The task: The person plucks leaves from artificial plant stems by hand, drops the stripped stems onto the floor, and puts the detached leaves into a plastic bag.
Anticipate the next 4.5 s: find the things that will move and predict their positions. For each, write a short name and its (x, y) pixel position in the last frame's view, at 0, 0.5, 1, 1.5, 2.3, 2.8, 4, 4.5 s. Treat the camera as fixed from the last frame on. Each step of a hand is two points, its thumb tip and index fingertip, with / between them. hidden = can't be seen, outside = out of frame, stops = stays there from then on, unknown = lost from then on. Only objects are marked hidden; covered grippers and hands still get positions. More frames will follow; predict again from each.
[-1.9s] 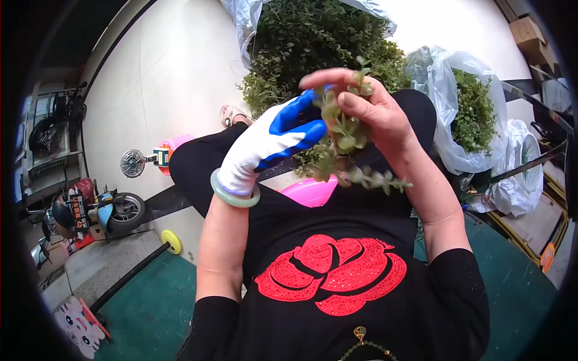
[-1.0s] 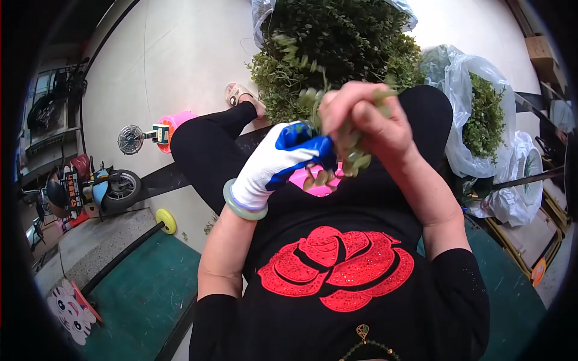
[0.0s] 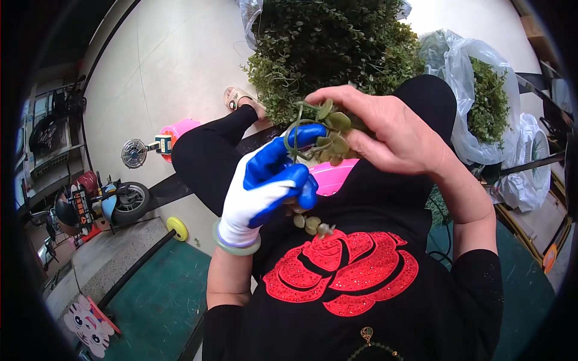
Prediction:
artificial plant stem: (307, 140) (316, 139) (320, 168) (228, 167) (273, 97) (281, 116) (280, 140) (290, 173)
handful of plucked artificial leaves: hidden hidden hidden (431, 105) (305, 227) (379, 63) (330, 159) (425, 75)
left hand: (300, 167)/(314, 132) (302, 150)/(303, 129) (335, 212)/(329, 187) (212, 192)/(234, 175) (246, 86)/(242, 101) (271, 123)/(272, 146) (272, 144)/(272, 136) (273, 191)/(276, 183)
right hand: (355, 131)/(320, 98) (342, 184)/(321, 149) (343, 161)/(332, 152) (425, 115)/(427, 126) (303, 192)/(309, 185) (354, 94)/(337, 36) (309, 168)/(311, 153) (402, 77)/(363, 18)

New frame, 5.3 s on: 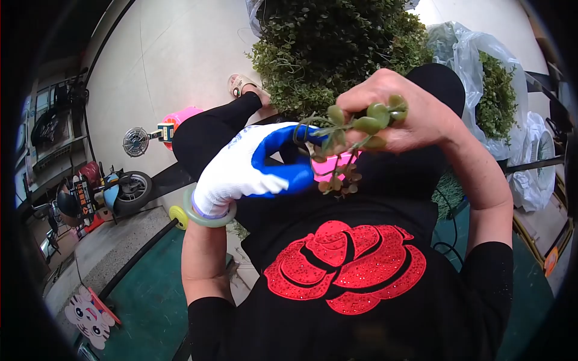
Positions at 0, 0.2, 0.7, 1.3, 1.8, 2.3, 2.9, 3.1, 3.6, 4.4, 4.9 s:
artificial plant stem: (314, 137) (311, 144) (285, 110) (283, 131) (265, 146) (301, 138) (315, 163) (305, 158) (262, 174) (364, 163) (173, 251)
handful of plucked artificial leaves: (377, 117) (359, 119) (388, 71) (357, 124) (354, 156) (374, 119) (389, 122) (372, 131) (467, 55) (401, 141) (493, 181)
left hand: (319, 170)/(320, 143) (330, 173)/(319, 158) (297, 123)/(297, 126) (306, 139)/(315, 112) (272, 170)/(299, 159) (334, 151)/(323, 131) (334, 197)/(343, 173) (333, 189)/(334, 177) (287, 194)/(276, 183) (388, 164)/(384, 152) (264, 250)/(244, 187)
right hand: (343, 145)/(352, 127) (332, 149)/(336, 132) (369, 113)/(348, 79) (334, 153)/(326, 142) (348, 169)/(346, 156) (349, 154)/(361, 146) (372, 136)/(372, 132) (347, 128)/(352, 129) (469, 29)/(441, 17) (386, 176)/(380, 173) (492, 182)/(494, 177)

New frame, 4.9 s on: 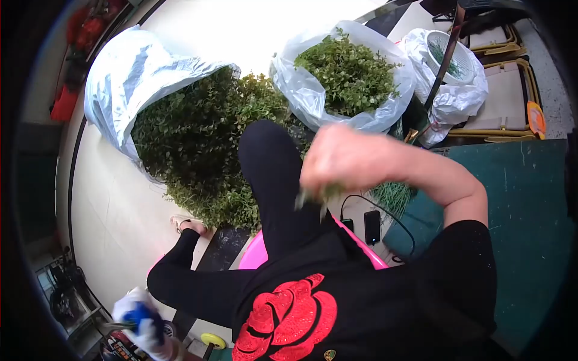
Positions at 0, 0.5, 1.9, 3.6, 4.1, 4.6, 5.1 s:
artificial plant stem: (125, 325) (166, 339) hidden hidden hidden hidden hidden
left hand: (148, 322)/(142, 305) (171, 337)/(163, 331) (246, 339)/(242, 334) outside/(258, 352) outside (254, 348)/(255, 352) (245, 344)/(246, 335)
right hand: (321, 195)/(318, 189) (355, 66)/(346, 36) (228, 211)/(217, 202) (240, 252)/(227, 247) (271, 351)/(268, 352) (232, 341)/(229, 346) (226, 324)/(218, 327)

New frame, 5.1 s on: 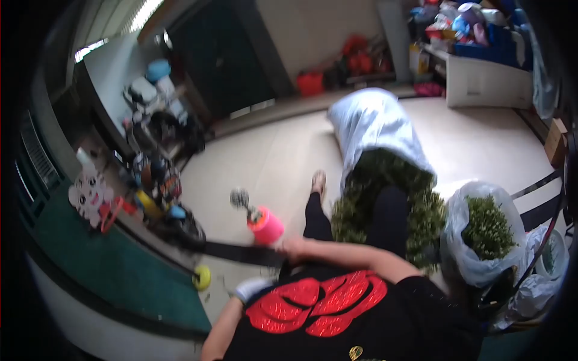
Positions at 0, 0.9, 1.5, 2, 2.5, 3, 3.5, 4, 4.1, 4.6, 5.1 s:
left hand: (274, 280)/(279, 281) (275, 274)/(268, 273) (283, 278)/(277, 276) (282, 279)/(277, 276) (288, 277)/(283, 273) (351, 266)/(347, 260) (384, 272)/(383, 264) (377, 267)/(374, 262) (375, 266)/(372, 261) (301, 252)/(298, 252) (249, 259)/(249, 262)
right hand: (290, 260)/(282, 255) (281, 291)/(282, 288) (277, 295)/(278, 290) (272, 294)/(273, 294) (269, 294)/(269, 293) (280, 267)/(278, 264) (307, 245)/(300, 240) (310, 241)/(302, 234) (306, 242)/(299, 237) (277, 261)/(270, 255) (314, 231)/(312, 229)

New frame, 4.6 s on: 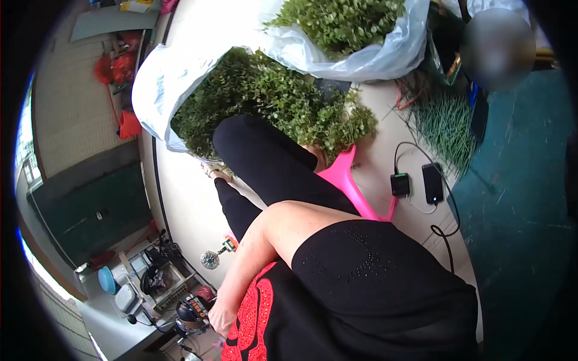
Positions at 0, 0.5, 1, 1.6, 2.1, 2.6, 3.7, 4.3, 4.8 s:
tangled clump of artificial sprigs: (350, 125) (350, 125) (354, 120) (178, 144) (143, 203) (165, 172) hidden hidden hidden
artificial plant stem: hidden hidden hidden hidden hidden hidden (137, 219) (180, 217) (186, 208)
left hand: (254, 258)/(256, 256) (255, 293)/(259, 291) (203, 249)/(209, 251) (182, 209)/(188, 205) (164, 235)/(172, 227) (176, 208)/(177, 200) (158, 233)/(165, 206) (183, 231)/(183, 221) (194, 224)/(186, 212)
right hand: (234, 332)/(230, 331) (231, 253)/(230, 251) (338, 122)/(361, 113) (171, 148)/(172, 135) (124, 200)/(117, 185) (144, 164)/(148, 149) (103, 208)/(104, 212) (158, 172)/(161, 169) (194, 213)/(185, 205)

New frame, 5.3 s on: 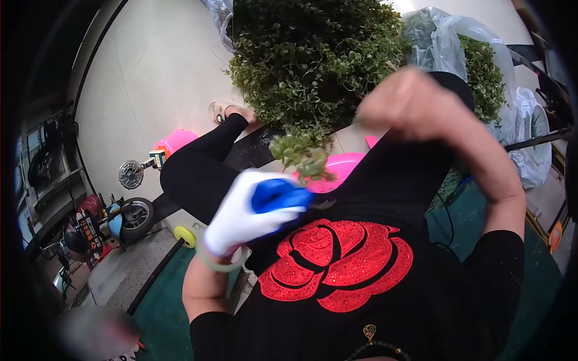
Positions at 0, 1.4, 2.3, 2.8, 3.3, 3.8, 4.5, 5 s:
artificial plant stem: (303, 171) (220, 150) (295, 151) (299, 156) (275, 148) (243, 169) (195, 125) (221, 124)
handful of plucked artificial leaves: (368, 122) (315, 110) (328, 131) (336, 106) (307, 153) (406, 94) (350, 134) (289, 133)
left hand: (301, 212)/(295, 196) (164, 138)/(174, 120) (292, 184)/(285, 167) (293, 168)/(281, 162) (273, 152)/(257, 161) (203, 150)/(213, 136) (178, 125)/(191, 105) (236, 130)/(236, 112)
right hand: (385, 119)/(380, 110) (292, 147)/(286, 132) (319, 154)/(310, 144) (313, 143)/(310, 129) (303, 167)/(299, 147) (388, 99)/(364, 79) (329, 120)/(325, 119) (280, 154)/(260, 106)

